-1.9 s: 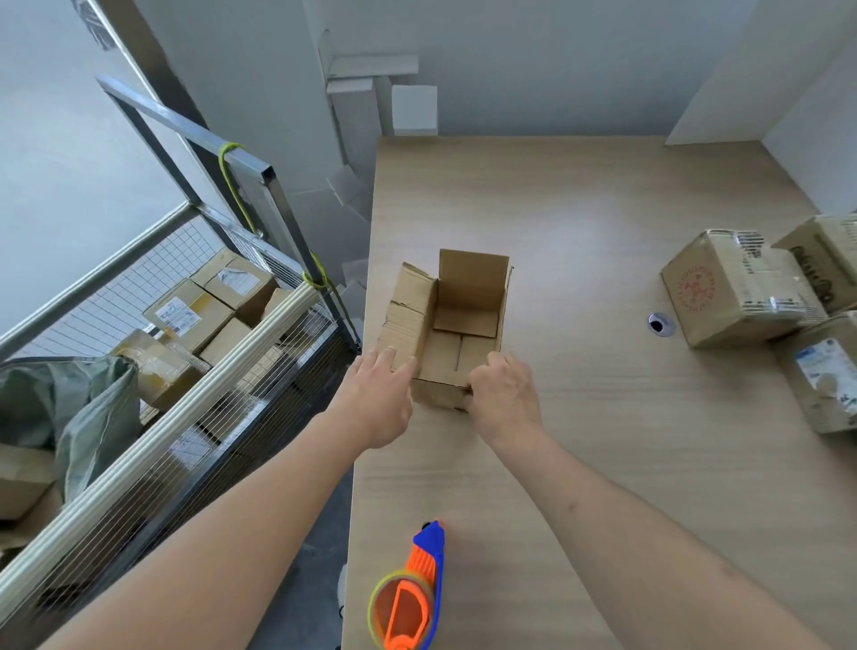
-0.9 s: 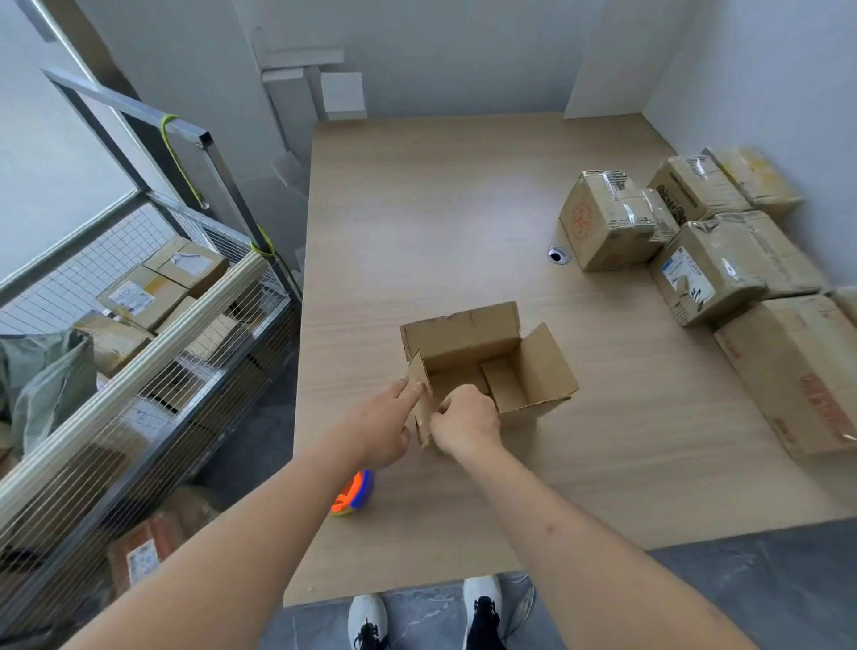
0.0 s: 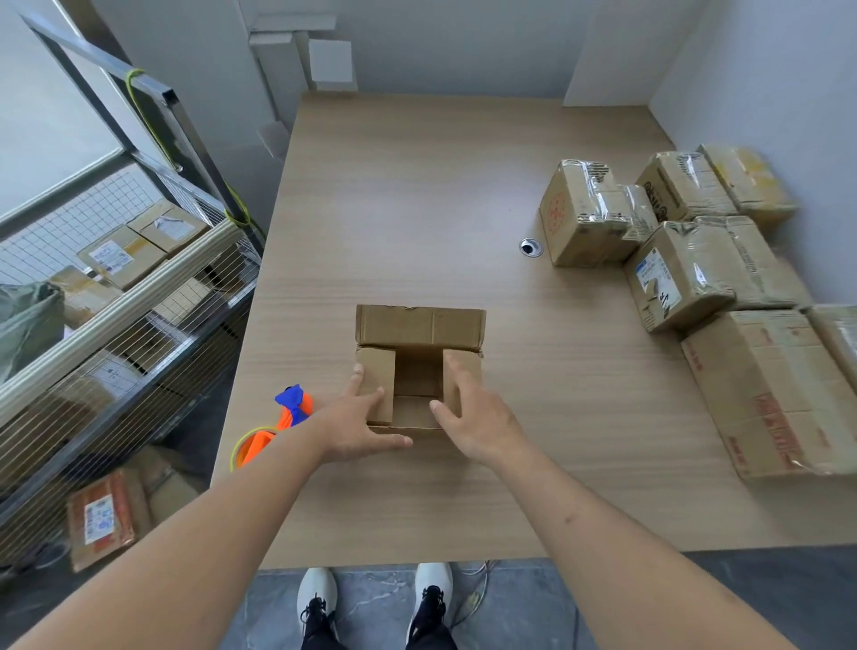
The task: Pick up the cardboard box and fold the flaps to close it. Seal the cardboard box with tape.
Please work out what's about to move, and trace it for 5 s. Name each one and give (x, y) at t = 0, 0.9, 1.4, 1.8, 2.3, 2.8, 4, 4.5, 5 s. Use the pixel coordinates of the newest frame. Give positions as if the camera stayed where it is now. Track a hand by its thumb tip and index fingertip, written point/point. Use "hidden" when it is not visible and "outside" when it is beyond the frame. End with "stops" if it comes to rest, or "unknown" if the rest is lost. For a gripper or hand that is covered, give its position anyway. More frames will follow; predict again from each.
small cardboard box with narrow white label: (419, 375) (405, 406) (392, 421) (390, 424) (382, 435) (378, 438) (381, 435) (387, 444) (385, 449)
orange and blue tape dispenser: (272, 429) (272, 429) (272, 429) (281, 429) (292, 409) (340, 430) (354, 436) stops
left hand: (410, 438)/(382, 387) (382, 450)/(363, 420) (382, 443)/(316, 385) (297, 456)/(265, 422) (286, 450)/(263, 380) (293, 444)/(345, 380) (353, 460)/(360, 387) stops
right hand: (434, 400)/(449, 357) (412, 438)/(445, 327) (411, 413)/(434, 384) (398, 440)/(417, 411) (386, 454)/(406, 415) (411, 441)/(396, 405) (414, 423)/(416, 404) (450, 426)/(452, 436) (465, 438)/(466, 451)

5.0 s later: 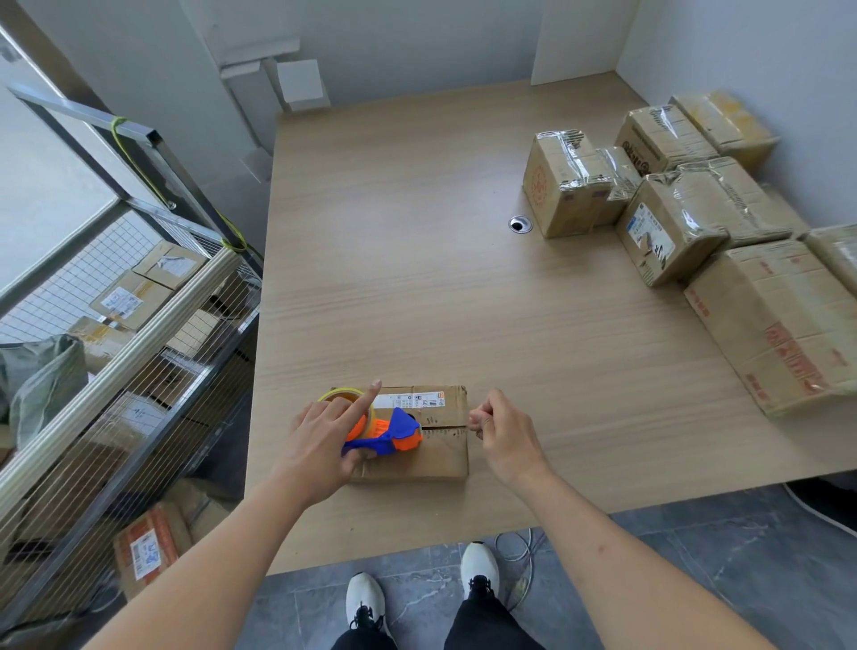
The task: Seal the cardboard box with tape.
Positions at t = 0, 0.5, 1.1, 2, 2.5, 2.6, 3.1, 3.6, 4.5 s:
small cardboard box with narrow white label: (404, 434) (404, 434) (404, 434) (387, 435) (382, 434) (382, 436) (402, 430) (406, 426) (411, 421)
orange and blue tape dispenser: (374, 426) (372, 427) (374, 429) (359, 439) (257, 442) (255, 448) (274, 453) (266, 452) (267, 463)
left hand: (370, 446)/(367, 377) (370, 445)/(370, 377) (369, 451)/(374, 381) (369, 422)/(401, 405) (267, 431)/(300, 425) (264, 438)/(296, 430) (285, 439)/(314, 430) (275, 443)/(305, 430) (293, 438)/(318, 426)
right hand: (481, 411)/(483, 422) (496, 425)/(495, 433) (471, 424)/(473, 434) (445, 405)/(463, 378) (436, 400)/(458, 375) (438, 402)/(460, 376) (372, 412)/(381, 385) (377, 402)/(383, 386) (337, 417)/(383, 384)

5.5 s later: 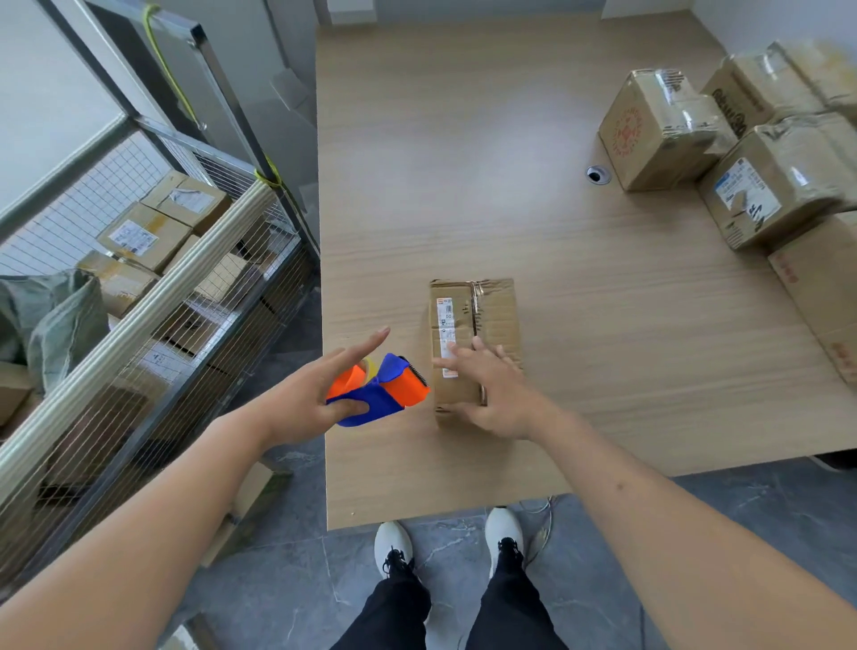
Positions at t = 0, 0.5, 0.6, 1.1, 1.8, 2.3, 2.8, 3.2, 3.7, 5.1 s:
orange and blue tape dispenser: (375, 390) (441, 422) (451, 428) (414, 462) (407, 423) (407, 413) (407, 408) (409, 410) (407, 410) (364, 396)
left hand: (364, 402)/(386, 329) (424, 436)/(455, 353) (435, 438)/(469, 365) (402, 455)/(443, 411) (405, 410)/(443, 383) (409, 401)/(448, 380) (411, 397)/(448, 376) (413, 398)/(450, 375) (408, 398)/(446, 371) (368, 380)/(392, 351)
right hand: (458, 403)/(431, 361) (477, 388)/(475, 387) (486, 390)/(487, 393) (547, 415)/(549, 418) (530, 402)/(531, 400) (530, 399)/(534, 376) (528, 397)/(536, 381) (508, 412)/(502, 391) (476, 378)/(472, 343) (437, 402)/(458, 354)

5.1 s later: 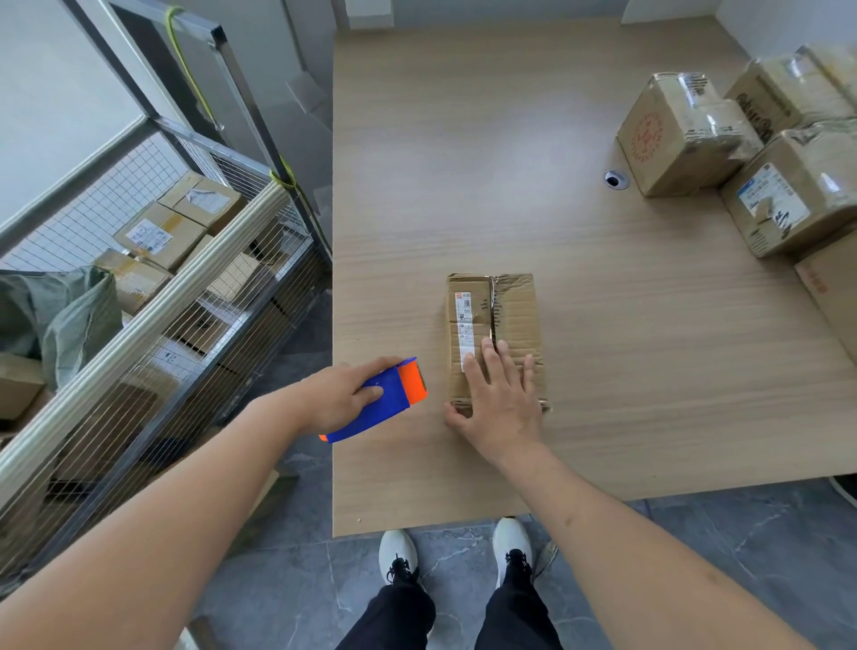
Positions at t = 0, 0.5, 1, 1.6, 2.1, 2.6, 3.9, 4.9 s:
small cardboard box with narrow white label: (493, 342) (492, 341) (488, 354) (477, 352) (469, 364) (469, 364) (469, 364) (489, 341)
orange and blue tape dispenser: (374, 399) (376, 386) (365, 393) (379, 405) (407, 418) (397, 444) (378, 419) (412, 429)
left hand: (378, 383)/(402, 354) (370, 394)/(389, 330) (353, 412)/(380, 342) (359, 427)/(398, 368) (386, 440)/(433, 379) (388, 444)/(434, 404) (383, 405)/(424, 392) (403, 423)/(440, 394)
right hand: (447, 408)/(470, 359) (532, 401)/(494, 367) (427, 412)/(452, 350) (510, 421)/(475, 392) (452, 396)/(448, 391) (497, 405)/(498, 410) (509, 420)/(518, 387) (492, 380)/(487, 345)

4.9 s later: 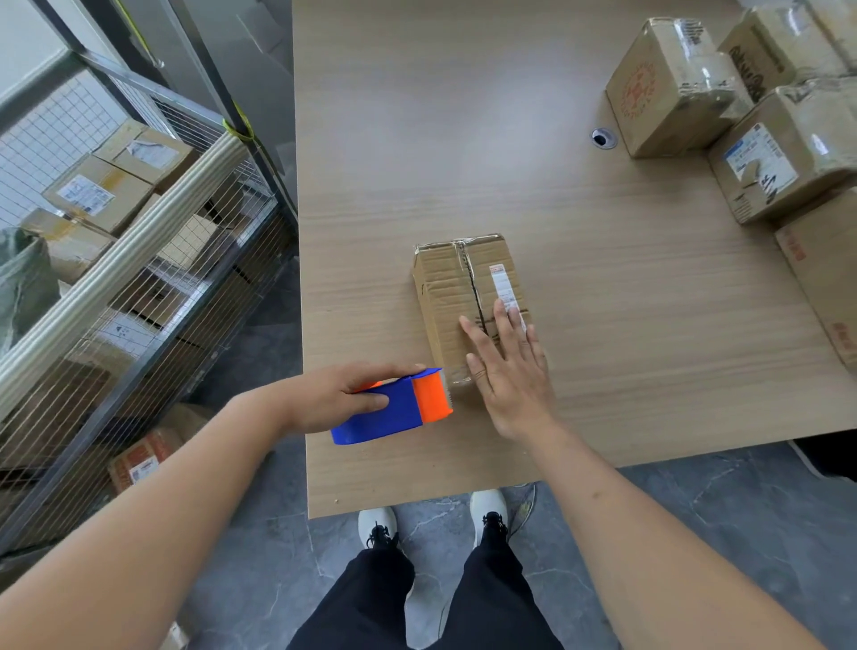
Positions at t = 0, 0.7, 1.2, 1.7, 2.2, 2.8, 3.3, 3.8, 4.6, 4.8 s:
small cardboard box with narrow white label: (473, 312) (473, 312) (478, 313) (482, 314) (486, 317) (493, 311) (507, 309) (552, 315) (571, 340) (567, 334)
orange and blue tape dispenser: (391, 406) (357, 418) (376, 407) (369, 387) (412, 367) (399, 388) stops
left hand: (381, 401)/(421, 370) (368, 390)/(380, 378) (380, 383)/(385, 346) (370, 390)/(370, 341) (428, 380)/(409, 335) (466, 393)/(486, 370) (460, 388)/(494, 363) (538, 398)/(557, 360) (544, 402)/(532, 340) (539, 411)/(536, 347)
right hand: (476, 353)/(470, 316) (445, 378)/(462, 319) (434, 376)/(469, 324) (433, 381)/(467, 320) (454, 405)/(472, 319) (536, 369)/(532, 360) (551, 372)/(543, 357) (574, 382)/(576, 326) (613, 353)/(589, 295) (592, 343)/(562, 281)

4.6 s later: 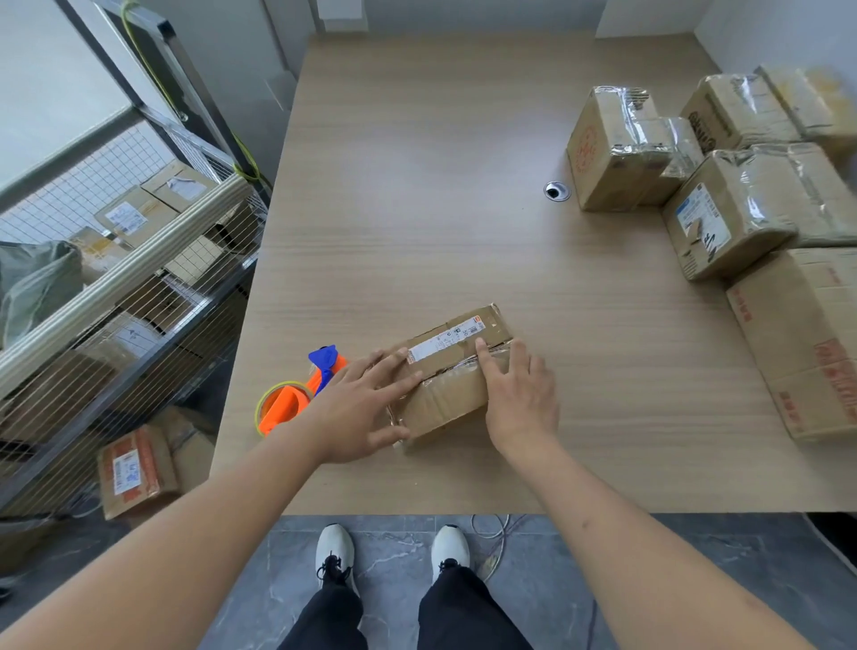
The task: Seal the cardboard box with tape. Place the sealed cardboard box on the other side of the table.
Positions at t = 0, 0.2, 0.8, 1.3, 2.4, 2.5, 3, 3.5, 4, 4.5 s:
small cardboard box with narrow white label: (446, 373) (443, 366) (444, 365) (429, 351) (416, 340) (417, 339) (416, 337) (407, 280) (399, 234) (629, 279)
left hand: (408, 428)/(418, 370) (413, 439)/(421, 377) (416, 434)/(423, 385) (420, 416)/(420, 371) (339, 398)/(364, 358) (335, 392)/(355, 352) (334, 359)/(344, 318) (328, 295)/(326, 247) (284, 219)/(296, 143) (481, 222)/(502, 133)
right hand: (505, 392)/(484, 333) (481, 380)/(456, 317) (453, 459)/(451, 424) (446, 429)/(456, 416) (377, 406)/(432, 341) (375, 405)/(430, 343) (372, 381)/(427, 317) (362, 326)/(417, 257) (313, 281)/(425, 190) (536, 323)/(663, 222)

